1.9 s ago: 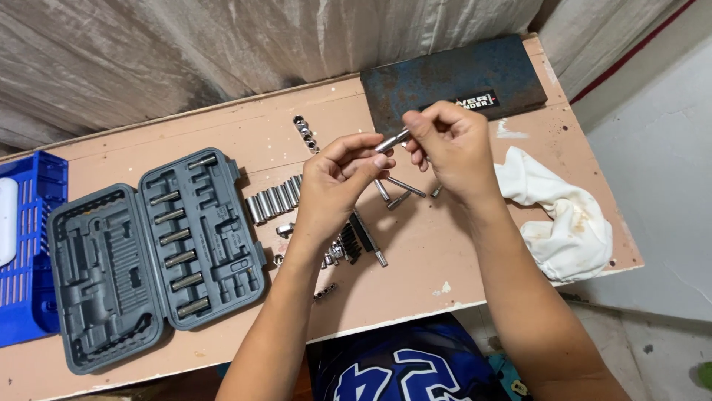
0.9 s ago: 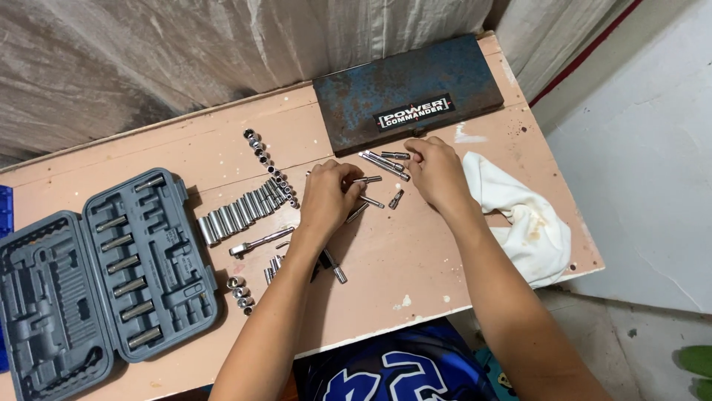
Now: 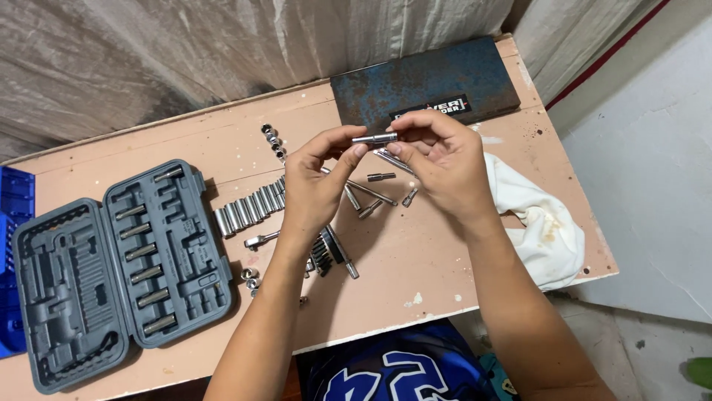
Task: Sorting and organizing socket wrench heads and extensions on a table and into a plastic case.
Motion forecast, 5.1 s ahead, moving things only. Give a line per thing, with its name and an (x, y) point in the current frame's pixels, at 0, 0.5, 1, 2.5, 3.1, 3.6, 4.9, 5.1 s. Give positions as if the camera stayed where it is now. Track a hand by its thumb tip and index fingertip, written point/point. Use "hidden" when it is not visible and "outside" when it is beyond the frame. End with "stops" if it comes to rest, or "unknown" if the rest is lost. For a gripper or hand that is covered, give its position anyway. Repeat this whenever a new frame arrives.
chrome deep socket: (375, 138) (358, 142) (347, 146) (367, 201) (284, 221) (210, 251) (149, 270) (144, 266)
left hand: (364, 149)/(363, 130) (348, 154)/(347, 136) (334, 143)/(340, 118) (350, 201)/(354, 191) (271, 235)/(273, 215) (195, 264)/(194, 249) (135, 283)/(119, 267) (125, 285)/(107, 268)
right hand: (394, 148)/(396, 124) (378, 151)/(381, 130) (362, 173)/(366, 157) (378, 202)/(377, 192) (301, 216)/(299, 207) (231, 244)/(230, 236) (164, 270)/(164, 259) (160, 265)/(157, 253)

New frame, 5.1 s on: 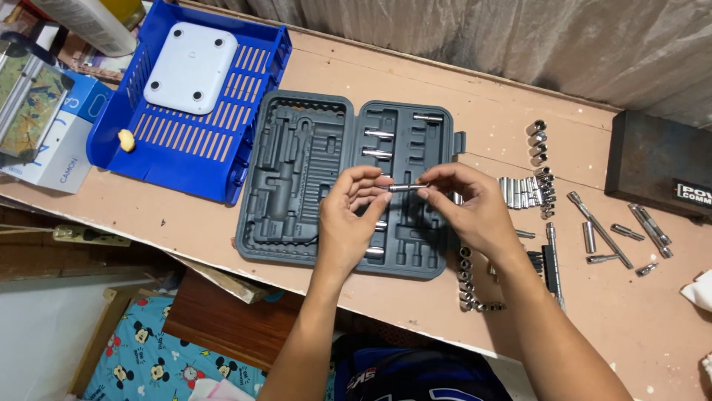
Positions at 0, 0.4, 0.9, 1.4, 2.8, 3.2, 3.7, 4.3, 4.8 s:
chrome deep socket: (406, 187) (424, 184) (470, 195) (603, 233) hidden hidden hidden hidden hidden
short steel deep socket: (601, 258) (601, 258) (601, 258) (601, 258) (669, 265) (676, 267) (688, 280) (672, 270) (642, 265)
left hand: (387, 197)/(379, 172) (411, 196)/(399, 169) (473, 206)/(467, 182) (589, 244)/(598, 224) (686, 284)/(682, 263) (697, 283)/(695, 258) outside (700, 278)/(700, 256) (670, 279)/(662, 268)
right hand: (422, 195)/(423, 181) (447, 190)/(448, 173) (497, 204)/(496, 193) (640, 247)/(637, 239) (701, 279)/(697, 264) (699, 296)/(700, 286) (687, 314)/(704, 302) (695, 303)/(711, 291) (686, 286)/(690, 271)

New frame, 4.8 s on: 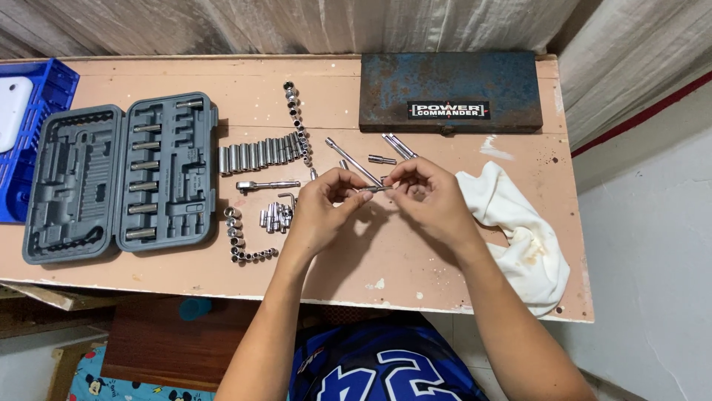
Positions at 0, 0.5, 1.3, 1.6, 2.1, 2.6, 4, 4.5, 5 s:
small steel socket adapter: hidden (405, 187) (391, 174) (390, 172) (385, 186) (385, 189) (380, 185) stops
left hand: (368, 193)/(367, 185) (374, 200)/(368, 196) (380, 185)/(384, 163) (379, 183)/(383, 160) (380, 190)/(381, 177) (358, 195)/(360, 185) (162, 206)/(157, 192) (271, 174)/(271, 163) (314, 170)/(313, 161)
right hand: (387, 196)/(388, 182) (414, 188)/(413, 179) (406, 183)/(406, 171) (405, 182)/(406, 172) (396, 188)/(394, 181) (390, 191)/(391, 182) (261, 186)/(258, 179) (376, 162)/(378, 153) (380, 156)/(384, 152)

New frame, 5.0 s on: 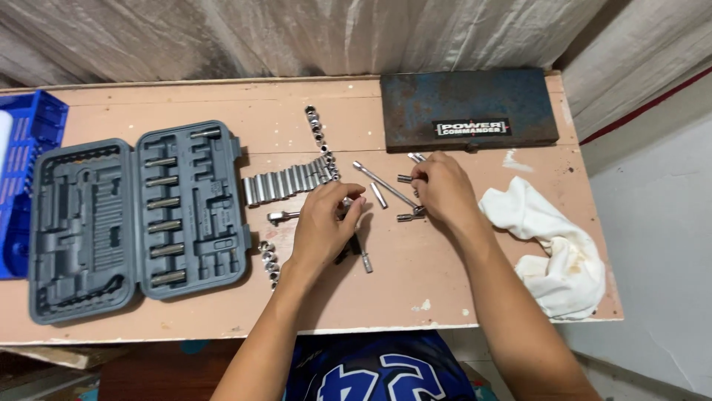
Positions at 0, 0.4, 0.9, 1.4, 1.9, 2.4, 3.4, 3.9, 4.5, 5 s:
slim chrome deep socket: (409, 179) (325, 188) (229, 197) (225, 181) (225, 175) (255, 170) (220, 182) (211, 167) stops
left hand: (362, 203)/(359, 193) (300, 206)/(295, 181) (213, 206)/(208, 195) (209, 192)/(206, 180) (205, 187)/(203, 174) (235, 182)/(233, 167) (201, 186)/(198, 176) (193, 169)/(193, 163) (209, 183)/(203, 167) (258, 184)/(254, 169)
right hand: (415, 181)/(417, 177) (335, 194)/(335, 188) (235, 203)/(233, 194) (228, 184)/(225, 168) (227, 178)/(226, 160) (261, 173)/(260, 153) (227, 186)/(224, 179) (220, 167)/(212, 163) (226, 169)/(217, 165) (282, 170)/(277, 160)

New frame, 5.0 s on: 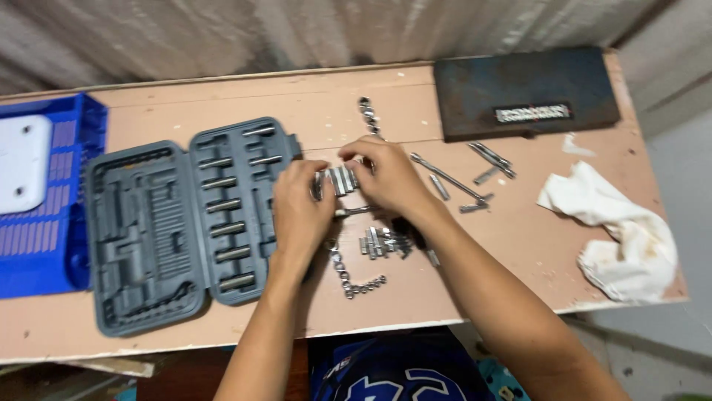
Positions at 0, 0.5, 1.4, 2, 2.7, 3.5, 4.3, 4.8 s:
small steel socket adapter: (485, 199) (495, 192) (453, 181) (285, 193) (260, 181) (264, 182) (456, 196) hidden
left hand: (325, 180)/(319, 165) (486, 196)/(477, 189) (449, 196)/(446, 180) (274, 203)/(266, 194) (250, 207)/(249, 184) (252, 204)/(252, 182) (455, 198)/(453, 194) (463, 200)/(469, 188)
right hand: (349, 164)/(342, 154) (513, 180)/(502, 173) (474, 181)/(465, 173) (292, 196)/(289, 186) (267, 181)/(261, 178) (277, 177)/(272, 176) (499, 211)/(496, 200) (494, 207)/(491, 202)

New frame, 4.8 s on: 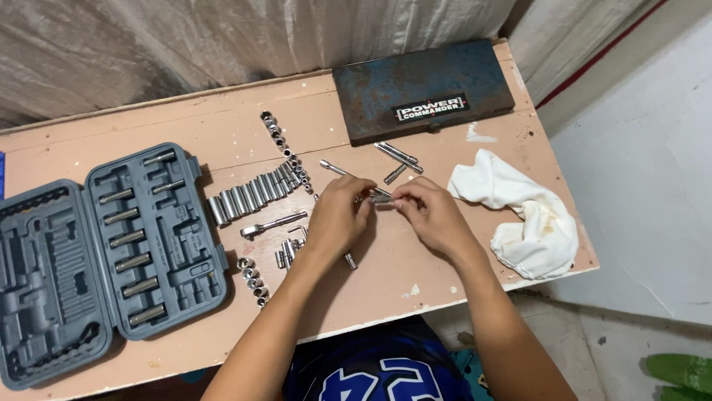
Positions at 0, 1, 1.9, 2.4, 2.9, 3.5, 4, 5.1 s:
short steel deep socket: (382, 199) (288, 199) (264, 203) (226, 224) (167, 213) (167, 206) stops
left hand: (366, 200)/(370, 188) (261, 218)/(271, 194) (244, 225)/(248, 197) (213, 234)/(214, 222) (154, 218)/(149, 212) (162, 224)/(160, 216) (163, 217)/(155, 211) (378, 184)/(376, 164)
right hand: (396, 203)/(395, 198) (308, 190)/(307, 196) (284, 202)/(281, 195) (233, 228)/(233, 219) (173, 210)/(172, 204) (181, 203)/(174, 201) (183, 207)/(176, 199) (402, 175)/(400, 165)

